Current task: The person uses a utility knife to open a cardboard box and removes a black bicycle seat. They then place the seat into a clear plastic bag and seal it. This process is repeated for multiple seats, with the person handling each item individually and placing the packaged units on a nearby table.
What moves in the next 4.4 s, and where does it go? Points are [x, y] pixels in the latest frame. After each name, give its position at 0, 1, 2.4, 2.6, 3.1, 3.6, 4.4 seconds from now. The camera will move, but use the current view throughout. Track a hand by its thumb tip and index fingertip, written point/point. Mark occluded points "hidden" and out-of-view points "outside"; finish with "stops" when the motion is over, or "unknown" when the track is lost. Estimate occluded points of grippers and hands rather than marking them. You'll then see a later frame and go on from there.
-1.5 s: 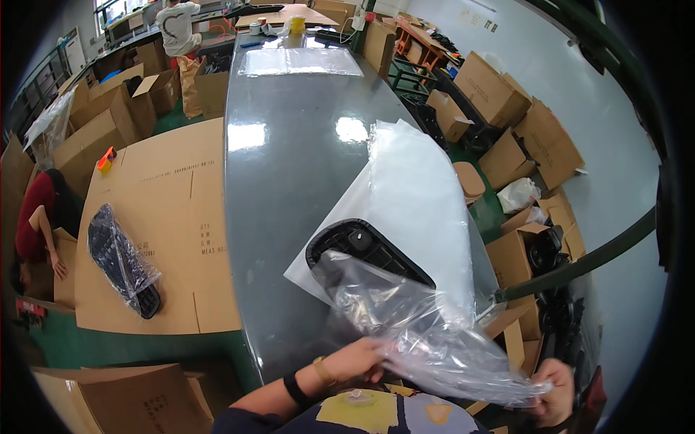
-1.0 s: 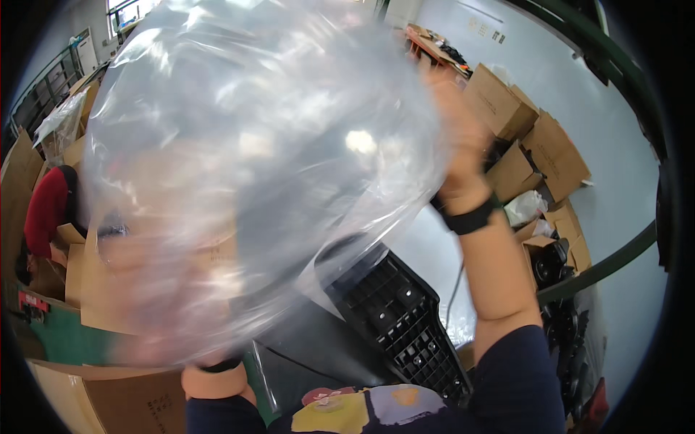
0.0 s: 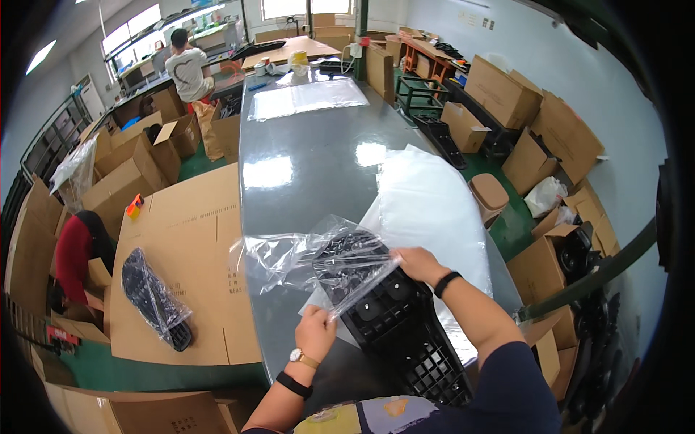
black bicycle seat: [393, 317] [410, 358] [403, 366] [407, 357] [378, 362] [345, 367] [256, 361]
clear plastic bag: [320, 264] [368, 294] [374, 313] [396, 332] [365, 352] [329, 360] [232, 346]
left hand: [338, 317]/[331, 325] [433, 330]/[436, 323] [427, 339]/[425, 334] [436, 375]/[436, 370] [429, 372]/[434, 365] [406, 386]/[406, 371] [284, 388]/[278, 378]
right hand: [395, 254]/[395, 257] [468, 418]/[471, 389] [443, 429]/[438, 408] [453, 422]/[439, 406] [446, 399]/[424, 403] [434, 381]/[410, 390] [352, 395]/[341, 373]

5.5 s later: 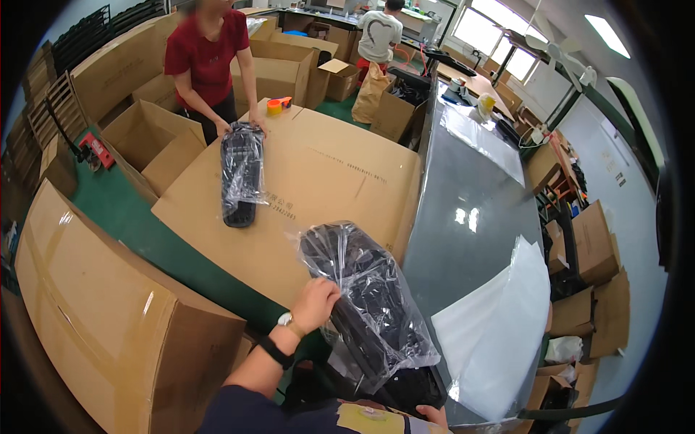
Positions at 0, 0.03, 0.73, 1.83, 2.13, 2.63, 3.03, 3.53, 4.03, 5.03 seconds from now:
black bicycle seat: [371, 309] [373, 311] [274, 293] [263, 150] [263, 189] hidden hidden hidden hidden [169, 64]
clear plastic bag: [367, 298] [370, 300] [291, 286] [262, 139] [264, 177] hidden hidden hidden hidden [180, 58]
left hand: [337, 289]/[334, 285] [338, 299]/[335, 292] [316, 293]/[312, 261] [265, 157]/[239, 137] [243, 164]/[231, 154] [300, 166]/[298, 158] [390, 373]/[402, 364] [389, 398]/[393, 390] [378, 397]/[383, 388] outside
right hand: [421, 404]/[421, 386] [421, 402]/[421, 384] [442, 326]/[418, 324] [453, 356]/[446, 351] [429, 372]/[423, 368] [415, 418]/[411, 414] outside outside outside unknown

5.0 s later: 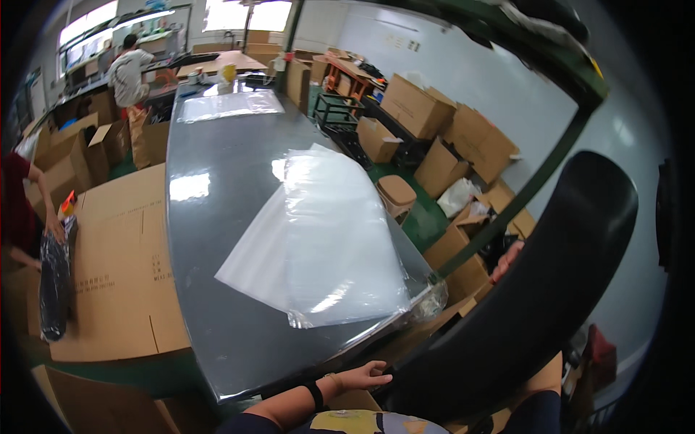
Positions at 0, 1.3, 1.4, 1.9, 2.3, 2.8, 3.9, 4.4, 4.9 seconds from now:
black MACFOX bicycle seat: [532, 309] [244, 209] [244, 209] [244, 209] [244, 209] [244, 208] [234, 198] [222, 268] [333, 341]
left hand: [389, 376]/[383, 367] [234, 299]/[239, 298] [240, 319]/[243, 317] [239, 323]/[243, 321] [254, 287]/[254, 294] [264, 243]/[268, 251] [215, 255]/[203, 229] [158, 345]/[168, 325] [228, 315]/[236, 307]
right hand: [525, 240]/[506, 234] [336, 372]/[334, 362] [337, 375]/[336, 366] [326, 364]/[330, 362] [324, 359]/[334, 358] [324, 360]/[334, 359] [327, 359]/[338, 357] [346, 314]/[348, 308] [375, 337]/[368, 335]

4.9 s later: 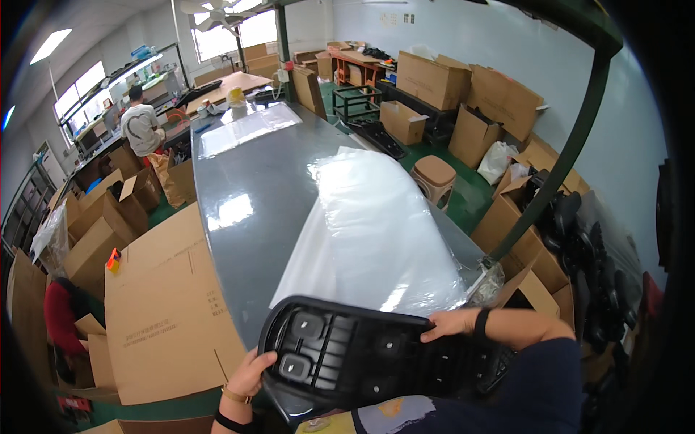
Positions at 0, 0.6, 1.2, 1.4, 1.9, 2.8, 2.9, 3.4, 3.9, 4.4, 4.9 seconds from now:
black MACFOX bicycle seat: [380, 356] [483, 309] [449, 303] [434, 303] [381, 301] [371, 308] stops
clear plastic bag: [386, 230] [386, 230] [377, 226] [344, 220] [148, 310] [250, 293] [252, 293] [258, 292] [259, 287] [261, 273] [259, 246]
left hand: [273, 356]/[280, 344] [390, 282]/[382, 281] [345, 250]/[345, 260] [281, 253]/[287, 254] [102, 368]/[102, 359] [298, 327]/[295, 331] [303, 325]/[300, 323] [269, 322]/[277, 321] [297, 320]/[291, 326] [240, 322]/[247, 327] [235, 271]/[251, 296]
right hand: [421, 340]/[414, 337] [503, 316]/[490, 319] [486, 299]/[471, 297] [470, 295]/[460, 295] [404, 284]/[403, 290] [311, 294]/[321, 296] [308, 310]/[318, 306] [317, 286]/[325, 285] [297, 267]/[284, 258] [292, 223]/[292, 228] [297, 226]/[296, 214]

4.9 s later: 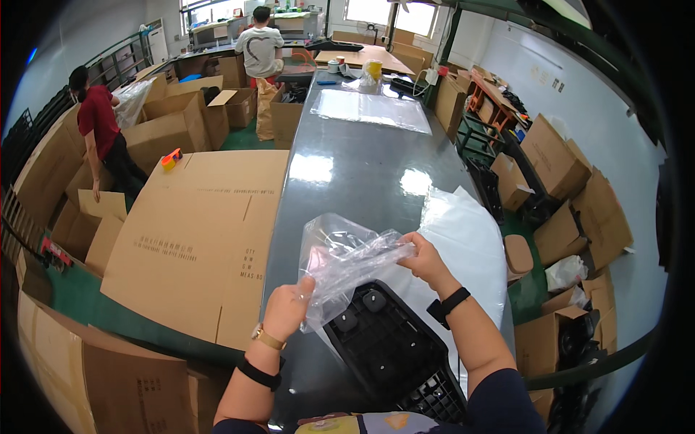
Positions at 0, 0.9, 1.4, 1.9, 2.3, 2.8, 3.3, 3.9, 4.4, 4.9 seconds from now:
black MACFOX bicycle seat: [393, 356] [393, 356] [393, 356] [393, 356] [393, 356] [393, 356] [393, 356] [393, 356] [384, 366] [374, 369]
clear plastic bag: [347, 264] [357, 256] [368, 251] [321, 246] [265, 245] [304, 285] [332, 293] [386, 304] [406, 304] [408, 307]
left hand: [305, 275]/[305, 305] [306, 273]/[304, 267] [324, 294]/[339, 304] [300, 244]/[291, 219] [276, 261]/[274, 253] [308, 306]/[309, 322] [345, 360]/[334, 367] [376, 358]/[370, 354] [392, 340]/[392, 333] [400, 331]/[400, 322]
right hand: [395, 260]/[401, 246] [395, 258]/[401, 258] [427, 219]/[399, 238] [403, 260]/[404, 261] [398, 237]/[392, 234] [386, 285]/[391, 289] [398, 286]/[402, 275] [464, 355]/[456, 359] outside outside/[439, 424]

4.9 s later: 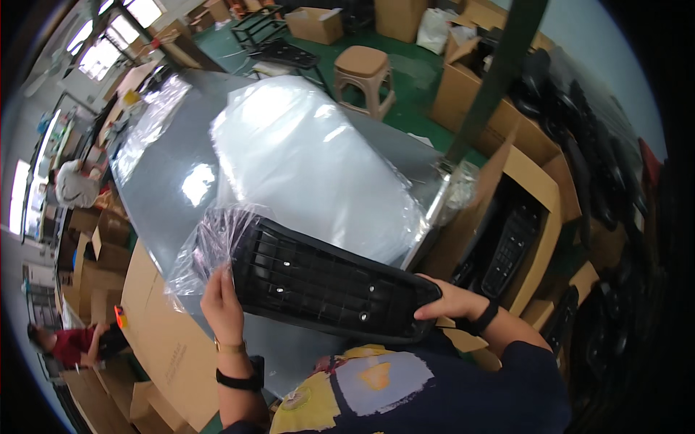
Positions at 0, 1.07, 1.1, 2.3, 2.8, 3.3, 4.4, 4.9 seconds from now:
black MACFOX bicycle seat: [317, 282] [213, 277] [208, 277] [190, 361] [170, 363] hidden hidden hidden
clear plastic bag: [212, 252] [130, 321] [128, 321] [177, 367] [164, 362] hidden hidden hidden
black bicycle seat: [508, 250] [508, 250] [508, 250] [508, 250] [508, 250] [508, 250] [526, 239] [520, 297]
left hand: [226, 272]/[226, 264] [270, 313]/[258, 295] [262, 319]/[247, 301] [230, 384]/[230, 381] [192, 365]/[190, 362] [364, 308]/[356, 292] [352, 308]/[330, 284] [454, 263]/[447, 272]
right hand: [417, 316]/[401, 281] [284, 309]/[275, 298] [279, 310]/[270, 299] [277, 345]/[271, 342] [330, 338]/[323, 330] [462, 292]/[458, 286] [508, 276]/[509, 272] [504, 392]/[504, 378]

